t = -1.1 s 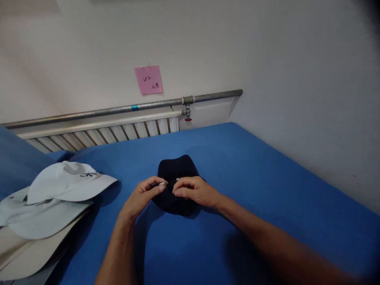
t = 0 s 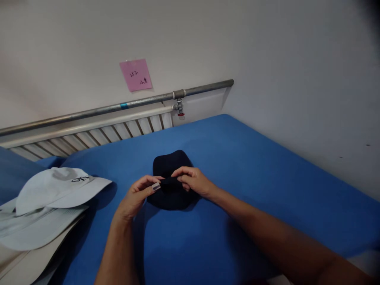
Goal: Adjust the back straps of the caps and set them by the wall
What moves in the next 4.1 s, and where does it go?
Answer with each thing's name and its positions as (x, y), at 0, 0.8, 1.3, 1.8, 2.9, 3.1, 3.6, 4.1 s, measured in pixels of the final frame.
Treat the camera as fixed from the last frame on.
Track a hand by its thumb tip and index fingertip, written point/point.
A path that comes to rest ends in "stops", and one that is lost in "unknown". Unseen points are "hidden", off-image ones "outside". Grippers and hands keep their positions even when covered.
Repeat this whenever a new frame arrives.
left hand: (158, 185)/(159, 183) (159, 185)/(158, 181) (161, 185)/(160, 182) (163, 185)/(160, 182) (164, 186)/(162, 183) (165, 186)/(164, 183) (167, 191)/(164, 184) (168, 193)/(166, 187)
right hand: (179, 178)/(173, 177) (174, 179)/(172, 178) (172, 183)/(171, 182) (173, 186)/(171, 185) (172, 187)/(170, 186) (171, 187)/(169, 187) (173, 190)/(171, 184) (175, 193)/(172, 187)

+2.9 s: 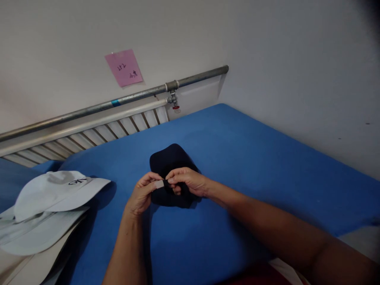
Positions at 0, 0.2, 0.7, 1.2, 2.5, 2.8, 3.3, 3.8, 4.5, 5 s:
left hand: (161, 182)/(159, 179) (162, 182)/(161, 179) (164, 186)/(162, 180) (165, 188)/(163, 183) (156, 184)/(158, 182) (160, 186)/(161, 187) (162, 185)/(161, 188) (165, 185)/(163, 189) (162, 192)/(155, 195) (163, 189)/(158, 193)
right hand: (169, 182)/(167, 182) (168, 182)/(166, 182) (170, 185)/(168, 179) (172, 188)/(169, 182) (171, 185)/(171, 181) (170, 186)/(171, 182) (168, 185)/(172, 182) (165, 187)/(168, 184) (165, 191)/(170, 194) (165, 191)/(166, 187)

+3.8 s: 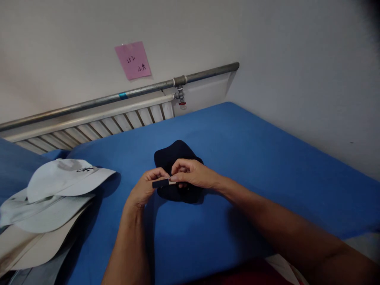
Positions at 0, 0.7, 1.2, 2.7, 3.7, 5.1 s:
left hand: (170, 178)/(168, 181) (167, 183)/(160, 186) (168, 181)/(163, 184) (167, 171)/(168, 166) (171, 175)/(167, 170) (173, 172)/(170, 171)
right hand: (171, 179)/(173, 176) (170, 183)/(174, 187) (170, 182)/(171, 180) (180, 174)/(172, 170) (179, 177)/(182, 177) (179, 170)/(180, 173)

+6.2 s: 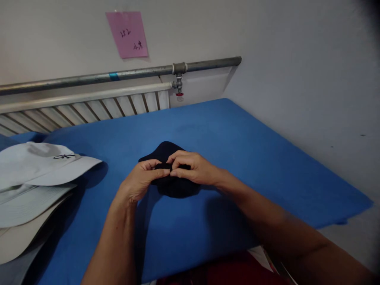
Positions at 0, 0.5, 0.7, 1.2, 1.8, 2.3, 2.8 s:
dark navy baseball cap: (172, 170) (172, 170) (171, 170) (174, 170) (177, 170) (177, 172) (176, 177)
left hand: (170, 171)/(166, 169) (170, 170)/(166, 168) (171, 169)/(168, 167) (170, 169)/(166, 167) (167, 174)/(167, 163) (165, 173)/(167, 174) (163, 180)/(159, 186)
right hand: (173, 172)/(175, 176) (173, 169)/(174, 173) (173, 167)/(173, 171) (175, 164)/(172, 159) (176, 166)/(175, 164) (179, 173)/(179, 172) (194, 168)/(187, 162)

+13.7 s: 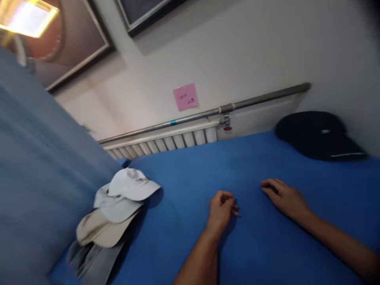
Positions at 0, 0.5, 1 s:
white baseball cap with black logo: (133, 184) (129, 186) (146, 171)
left hand: (234, 196)/(231, 194) (146, 189)/(145, 193) (158, 184)/(154, 180)
right hand: (261, 186)/(258, 186) (237, 199)/(233, 201) (237, 197)/(234, 200)

